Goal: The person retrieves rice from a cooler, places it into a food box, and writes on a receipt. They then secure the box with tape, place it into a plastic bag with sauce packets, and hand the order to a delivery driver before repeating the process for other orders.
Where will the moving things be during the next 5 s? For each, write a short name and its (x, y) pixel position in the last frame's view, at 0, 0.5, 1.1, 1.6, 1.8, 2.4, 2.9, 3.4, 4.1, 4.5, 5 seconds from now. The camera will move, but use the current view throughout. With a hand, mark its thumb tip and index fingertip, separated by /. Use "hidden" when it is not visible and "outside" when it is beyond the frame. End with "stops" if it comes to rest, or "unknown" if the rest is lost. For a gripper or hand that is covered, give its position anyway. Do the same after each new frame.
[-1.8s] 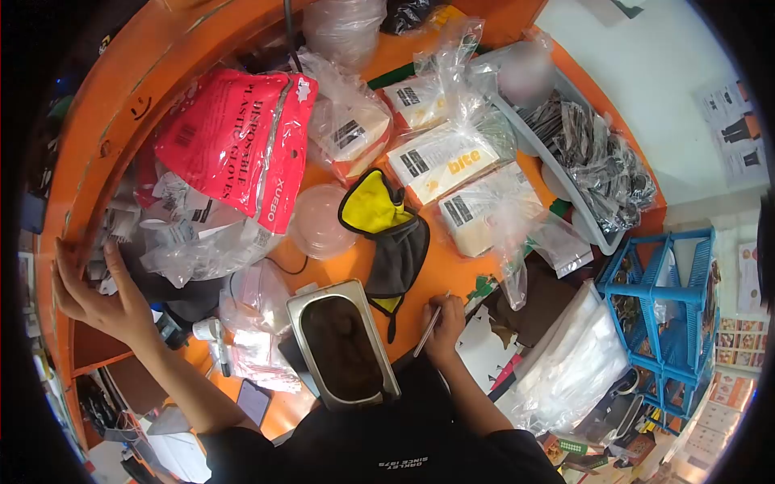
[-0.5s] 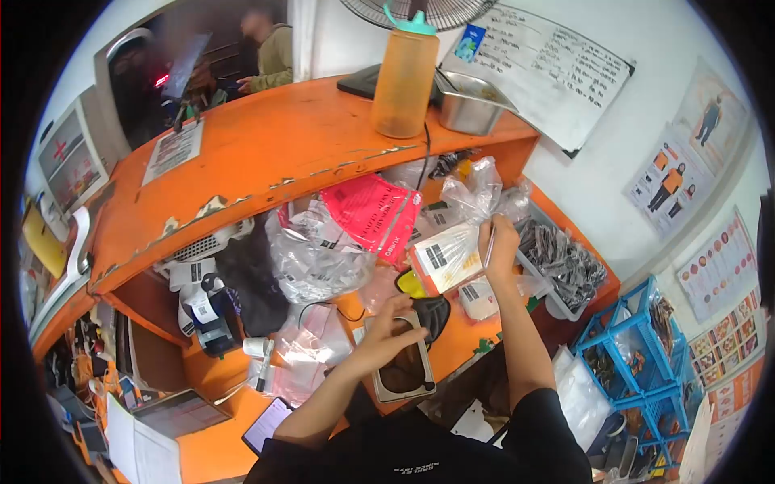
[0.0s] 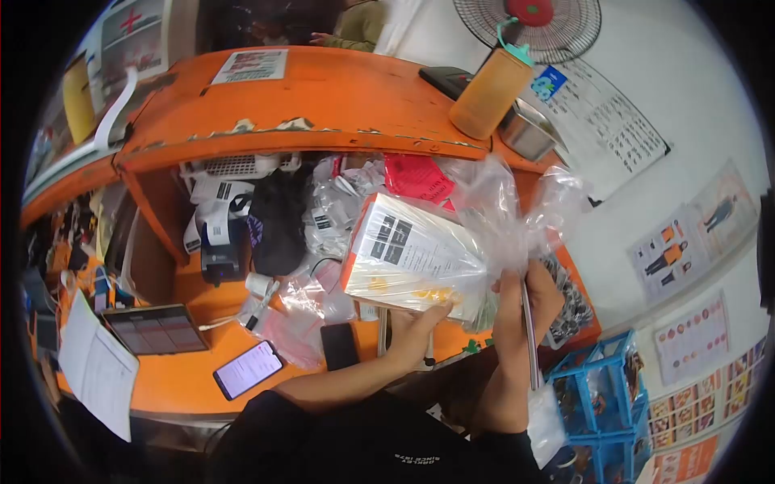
white and orange food box in a clear bag: (418, 260) (408, 267) (401, 300) (258, 88) (256, 54) (269, 45) (464, 193) hidden hidden hidden hidden
slim silver pen: (529, 333) (523, 345) (514, 296) (478, 200) (479, 254) (458, 396) (469, 467) outside outside outside outside
small clear lidded container: hidden hidden hidden hidden hidden hidden outside outside (472, 466) stops
left hand: (447, 302)/(440, 279) (442, 312)/(435, 288) (316, 303)/(368, 287) (240, 108)/(251, 93) (246, 44)/(252, 50) (278, 40)/(235, 47) (384, 342)/(361, 284) outside outside stops
right hand: (513, 268)/(511, 277) (499, 282)/(498, 285) (489, 227)/(486, 229) (443, 139)/(443, 137) (447, 201)/(443, 210) (450, 367)/(445, 369) (480, 447)/(484, 437) outside outside outside outside

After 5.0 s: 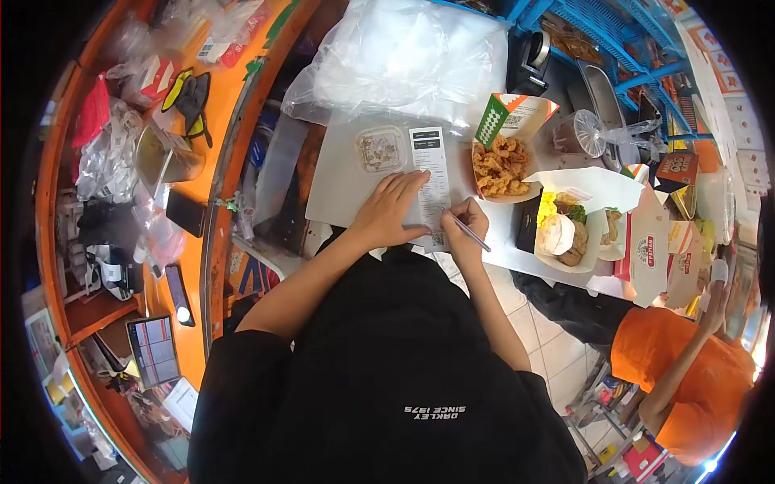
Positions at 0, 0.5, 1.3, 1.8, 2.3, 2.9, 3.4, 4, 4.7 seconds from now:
slim silver pen: (469, 231) (456, 229) (614, 289) (464, 238) (475, 247) (476, 229) (466, 222) (478, 215) hidden
long printed receipt: (431, 186) (434, 176) (434, 186) (431, 183) (437, 185) (437, 190) (436, 189) (438, 189) (437, 206)
left hand: (425, 227)/(427, 170) (426, 228)/(429, 169) (428, 227)/(430, 170) (425, 228)/(429, 170) (428, 230)/(430, 172) (425, 232)/(427, 175) (423, 232)/(430, 177) (440, 211)/(447, 155) (435, 221)/(442, 183)
right hand: (443, 209)/(449, 213) (437, 214)/(444, 216) (618, 253)/(617, 243) (436, 218)/(443, 223) (463, 221)/(465, 222) (476, 225)/(491, 198) (467, 218)/(480, 194) (476, 201)/(486, 192) (448, 126)/(451, 113)

